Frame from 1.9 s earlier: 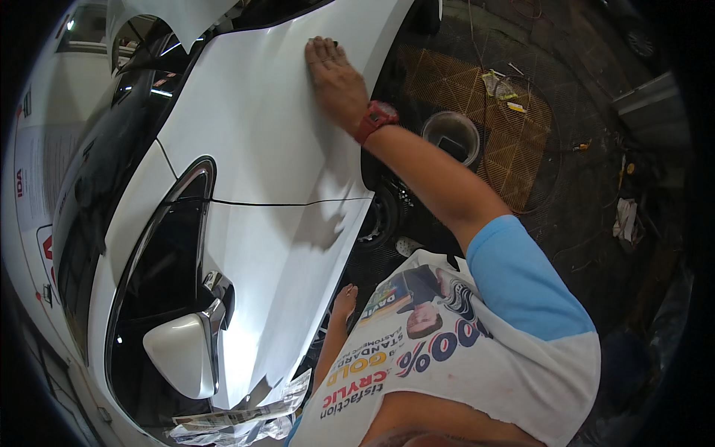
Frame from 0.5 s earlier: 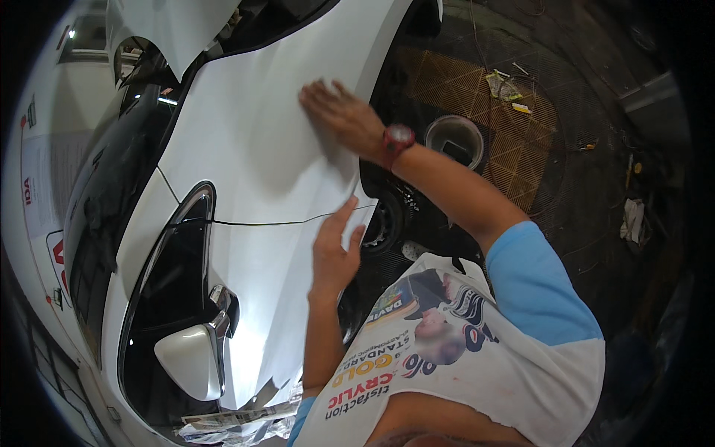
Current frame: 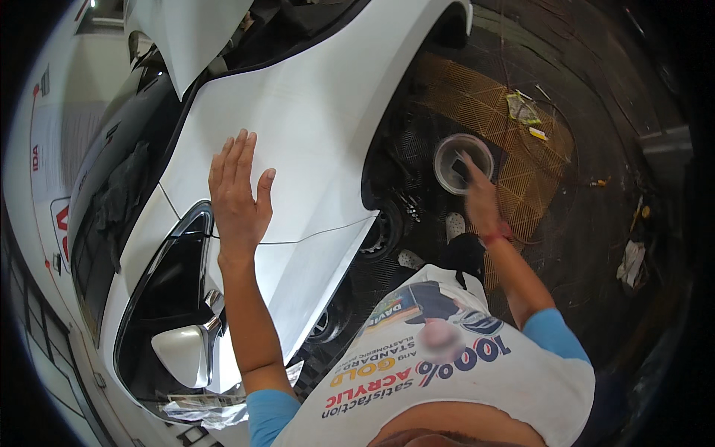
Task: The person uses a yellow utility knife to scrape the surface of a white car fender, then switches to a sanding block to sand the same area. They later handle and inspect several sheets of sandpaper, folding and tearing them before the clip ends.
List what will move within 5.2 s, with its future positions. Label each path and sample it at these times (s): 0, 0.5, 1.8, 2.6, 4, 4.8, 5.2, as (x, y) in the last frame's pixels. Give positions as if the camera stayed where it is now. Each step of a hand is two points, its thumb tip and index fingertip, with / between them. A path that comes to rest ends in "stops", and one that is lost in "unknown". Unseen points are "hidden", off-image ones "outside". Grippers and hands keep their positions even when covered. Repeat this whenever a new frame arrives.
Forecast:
small dark sanding block: (460, 163) (527, 281) (490, 330) (427, 407) outside hidden hidden
left hand: (270, 166)/(255, 133) (316, 138)/(301, 85) (322, 132)/(314, 87) (425, 333)/(430, 314) (538, 440)/(543, 431) outside outside
right hand: (475, 186)/(466, 162) (528, 276)/(529, 273) (486, 339)/(493, 328) (422, 410)/(429, 407) outside outside outside

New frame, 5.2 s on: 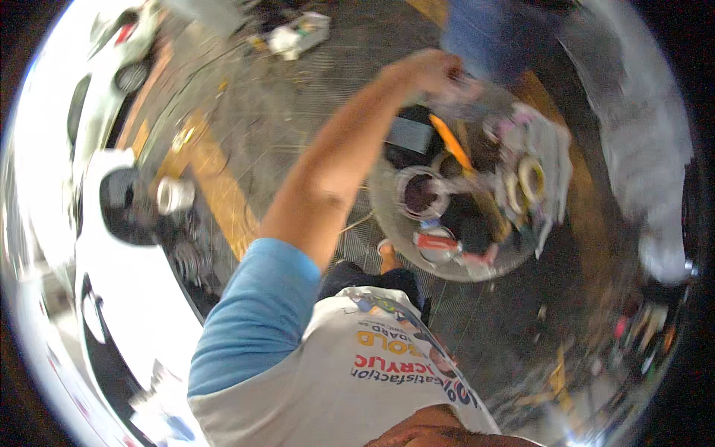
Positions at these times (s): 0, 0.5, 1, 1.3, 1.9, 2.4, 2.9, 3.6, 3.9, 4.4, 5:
thin gray rectangular scraper sheet: (460, 96) (274, 224) (282, 311) (285, 346) (296, 406) (320, 413) (330, 416) (316, 442) outside outside outside
thin gray rectangular scraper sheet: hidden hidden hidden hidden (326, 352) (310, 379) (311, 403) (334, 400) (310, 423) (311, 445) outside
left hand: (465, 97)/(452, 80) (265, 236)/(264, 217) (261, 325)/(276, 306) (270, 368)/(277, 341) (295, 409)/(288, 392) (326, 410)/(319, 397) (338, 410)/(335, 402) (323, 435)/(308, 430) (326, 446)/(318, 440) outside outside
right hand: (440, 328)/(432, 327) (382, 276)/(387, 261) (293, 296)/(301, 289) (291, 319)/(299, 314) (321, 352)/(317, 340) (308, 386)/(296, 370) (313, 407)/(299, 397) (328, 398)/(329, 399) (308, 428)/(304, 417) outside/(301, 440) outside

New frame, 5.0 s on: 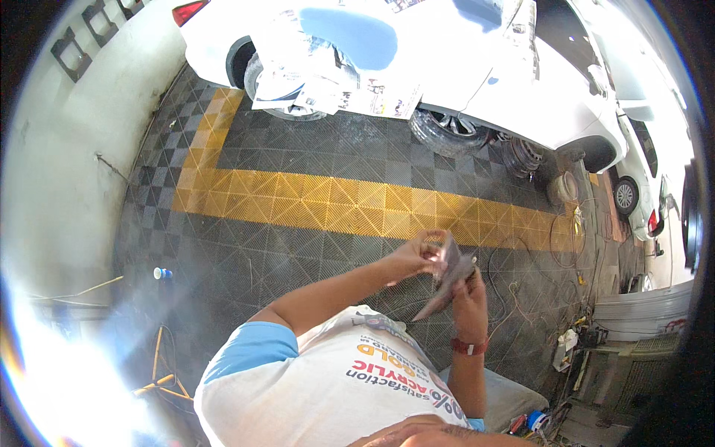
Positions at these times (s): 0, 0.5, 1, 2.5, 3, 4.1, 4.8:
thin gray rectangular scraper sheet: (445, 253) (451, 249) (462, 255) (438, 271) (421, 260) (432, 258) (440, 285)
thin gray rectangular scraper sheet: (446, 289) (489, 254) (494, 261) (470, 269) (476, 283) (440, 279) (468, 278)
left hand: (445, 256)/(449, 238) (453, 261)/(449, 265) (461, 271)/(455, 268) (450, 285)/(449, 280) (429, 252)/(424, 238) (442, 260)/(448, 251) (447, 290)/(440, 290)
right hand: (467, 273)/(461, 263) (499, 251)/(507, 247) (493, 256)/(503, 251) (469, 267)/(484, 263) (482, 279)/(487, 269) (460, 274)/(461, 263) (474, 280)/(485, 279)

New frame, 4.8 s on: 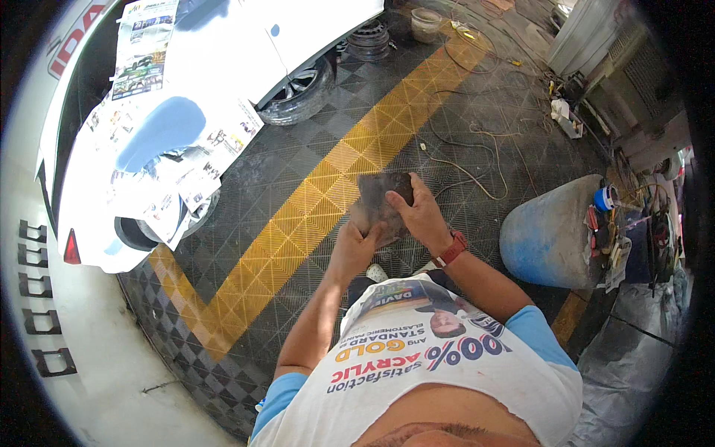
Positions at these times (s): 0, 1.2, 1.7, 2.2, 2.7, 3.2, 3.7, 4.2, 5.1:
thin gray rectangular scraper sheet: (374, 227) (527, 170) (560, 165) (555, 112) (564, 103) (568, 113) (572, 117) (565, 111) (562, 96)
thin gray rectangular scraper sheet: (385, 198) (541, 210) (568, 185) (567, 128) (578, 129) (584, 123) (582, 110) (579, 109) (587, 117)
left hand: (382, 225)/(381, 229) (528, 179)/(524, 175) (561, 178)/(567, 160) (559, 125)/(563, 111) (567, 114)/(564, 110) (571, 102)/(568, 103) (577, 111)/(577, 113) (573, 96)/(572, 103) (561, 96)/(561, 99)
right hand: (389, 195)/(402, 179) (551, 207)/(551, 202) (578, 178)/(575, 180) (572, 121)/(573, 128) (584, 120)/(585, 132) (586, 116)/(589, 124) (582, 107)/(588, 111) (581, 104)/(586, 107) (593, 112)/(589, 115)

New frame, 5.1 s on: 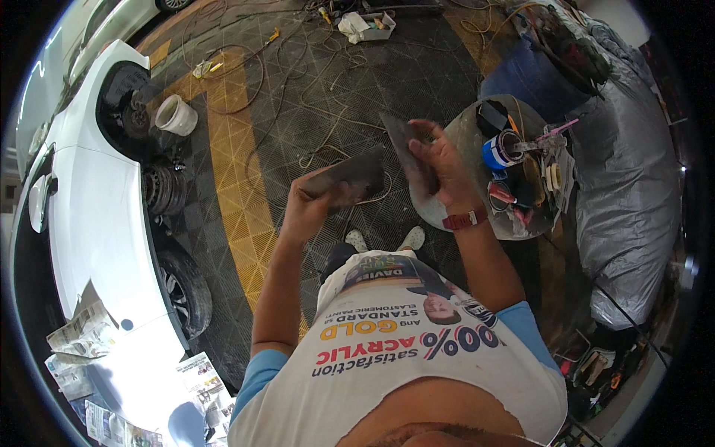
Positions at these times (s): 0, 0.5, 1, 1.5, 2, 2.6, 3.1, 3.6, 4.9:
thin gray rectangular scraper sheet: (346, 179) (356, 180) (349, 170) (332, 151) (336, 161) (341, 199) (341, 184) (344, 147) (356, 157)
thin gray rectangular scraper sheet: (409, 154) (409, 139) (414, 155) (374, 217) (414, 136) (396, 158) (363, 175) (376, 200) (384, 188)
left hand: (345, 187)/(349, 179) (355, 191)/(363, 199) (345, 192)/(351, 162) (310, 177)/(321, 134) (333, 175)/(336, 153) (325, 192)/(328, 190) (349, 191)/(350, 184) (346, 161)/(320, 127) (358, 181)/(365, 176)
right hand: (413, 142)/(408, 128) (398, 138)/(407, 128) (415, 134)/(428, 116) (379, 211)/(376, 179) (411, 131)/(423, 116) (402, 157)/(401, 157) (382, 181)/(372, 163) (383, 186)/(376, 178) (399, 168)/(393, 162)

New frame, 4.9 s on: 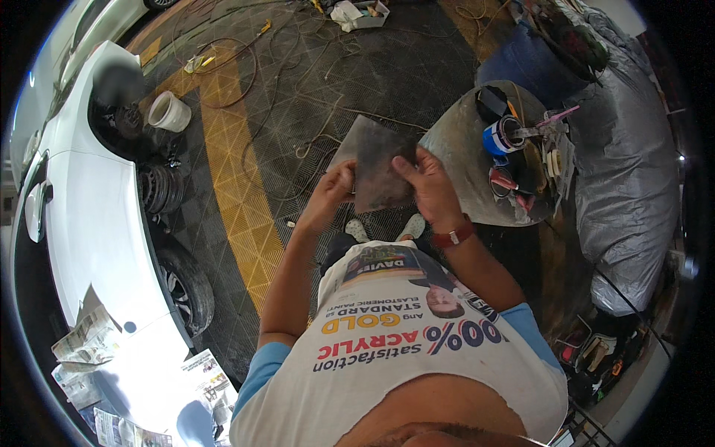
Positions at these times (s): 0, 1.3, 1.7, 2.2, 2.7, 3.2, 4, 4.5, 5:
thin gray rectangular scraper sheet: (355, 145) (364, 162) (360, 160) (361, 193) (362, 163) (369, 179) (316, 182) (345, 191) (338, 168)
thin gray rectangular scraper sheet: (385, 177) (405, 164) (399, 163) (387, 161) (412, 140) (409, 135) (397, 201) (410, 184) (399, 184)
left hand: (358, 170)/(365, 165) (359, 176)/(363, 156) (374, 172)/(370, 155) (369, 189)/(368, 163) (371, 182)/(371, 157) (385, 200)/(393, 173) (318, 178)/(321, 173) (338, 200)/(336, 186) (324, 167)/(323, 158)
right hand: (401, 156)/(393, 150) (404, 144)/(415, 125) (396, 145)/(411, 131) (387, 149)/(395, 125) (414, 122)/(425, 113) (400, 136)/(407, 115) (397, 182)/(394, 161) (413, 170)/(404, 160) (402, 179)/(402, 187)

